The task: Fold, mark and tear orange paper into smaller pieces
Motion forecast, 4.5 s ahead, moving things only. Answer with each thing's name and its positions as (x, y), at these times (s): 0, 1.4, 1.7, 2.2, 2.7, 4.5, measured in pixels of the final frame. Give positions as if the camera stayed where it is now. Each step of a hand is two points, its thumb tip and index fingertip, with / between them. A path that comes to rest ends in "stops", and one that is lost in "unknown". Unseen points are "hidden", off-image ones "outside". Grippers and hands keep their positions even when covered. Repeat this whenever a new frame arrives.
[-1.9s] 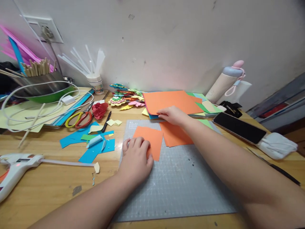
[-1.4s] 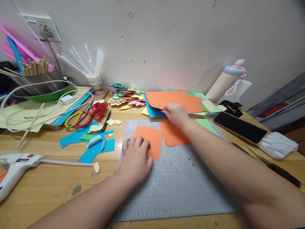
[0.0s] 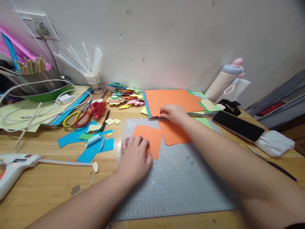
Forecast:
large orange paper sheet: (173, 102) (173, 101) (174, 101) (179, 100) hidden (227, 169)
left hand: (147, 152)/(149, 148) (147, 152)/(149, 148) (147, 152)/(148, 148) (154, 163)/(150, 145) (147, 143)/(140, 128) (156, 127)/(144, 123)
right hand: (160, 115)/(162, 115) (164, 110)/(162, 113) (166, 106)/(166, 107) (173, 108)/(171, 101) unknown

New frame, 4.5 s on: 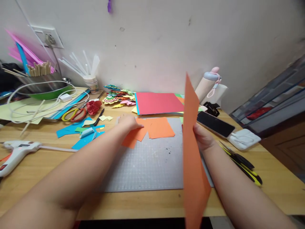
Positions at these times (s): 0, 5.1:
large orange paper sheet: (193, 156) (120, 190)
small orange paper rectangle: (136, 132) (149, 108)
left hand: (142, 124)/(133, 121) (89, 162)/(97, 149)
right hand: (191, 124)/(180, 123) (160, 195)/(143, 210)

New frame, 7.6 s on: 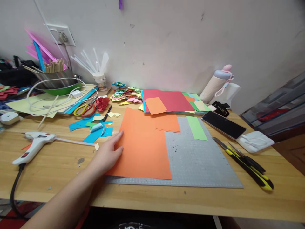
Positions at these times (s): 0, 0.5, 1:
left hand: (122, 147)/(123, 132) (121, 149)/(117, 135) (113, 178)/(120, 160)

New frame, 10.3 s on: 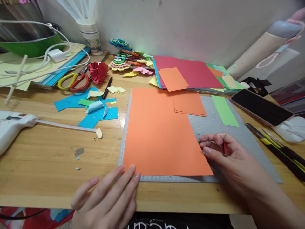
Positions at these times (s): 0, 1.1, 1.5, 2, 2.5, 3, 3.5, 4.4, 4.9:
red pencil: (225, 148) (214, 156) (214, 156) (213, 157) (213, 157) (213, 155) stops
left hand: (129, 185)/(139, 175) (122, 185)/(129, 174) (119, 187)/(126, 173) (119, 188)/(126, 175) (119, 186)/(125, 174) (127, 182)/(127, 177) (136, 163)/(136, 144) stops
right hand: (204, 146)/(218, 149) (194, 150)/(209, 158) (194, 151)/(209, 157) (193, 151)/(208, 158) (193, 151)/(208, 159) (192, 152)/(207, 157) (192, 151)/(207, 158) (192, 151)/(206, 158) (192, 150)/(205, 157)

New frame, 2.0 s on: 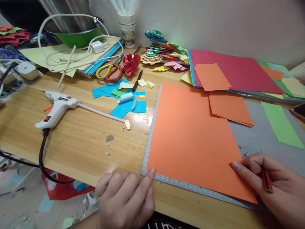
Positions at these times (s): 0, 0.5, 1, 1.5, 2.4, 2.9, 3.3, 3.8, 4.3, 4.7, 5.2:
large orange paper sheet: (194, 138) (195, 138) (194, 139) (198, 138) (197, 138) (194, 135) (195, 132) (195, 132) (195, 130) stops
red pencil: (266, 178) (266, 177) (264, 176) (263, 176) (263, 176) (262, 175) (260, 174) (258, 174) (255, 194) (236, 187) (240, 205)
left hand: (147, 181)/(155, 170) (147, 180)/(154, 169) (158, 178)/(156, 173) (164, 160)/(166, 141) (165, 160)/(166, 141) (164, 159)/(166, 141) (165, 158)/(166, 141) (166, 158)/(166, 141) (182, 166)/(167, 142) (182, 164)/(166, 141) (181, 165)/(165, 141)
right hand: (233, 164)/(255, 176) (232, 163)/(255, 178) (230, 164)/(252, 176) (231, 163)/(251, 177) (230, 163)/(251, 176) (231, 161)/(251, 174) (231, 163)/(248, 175) (230, 164)/(248, 177) (228, 181)/(214, 179) (218, 185)/(214, 185) (216, 195)/(215, 194)

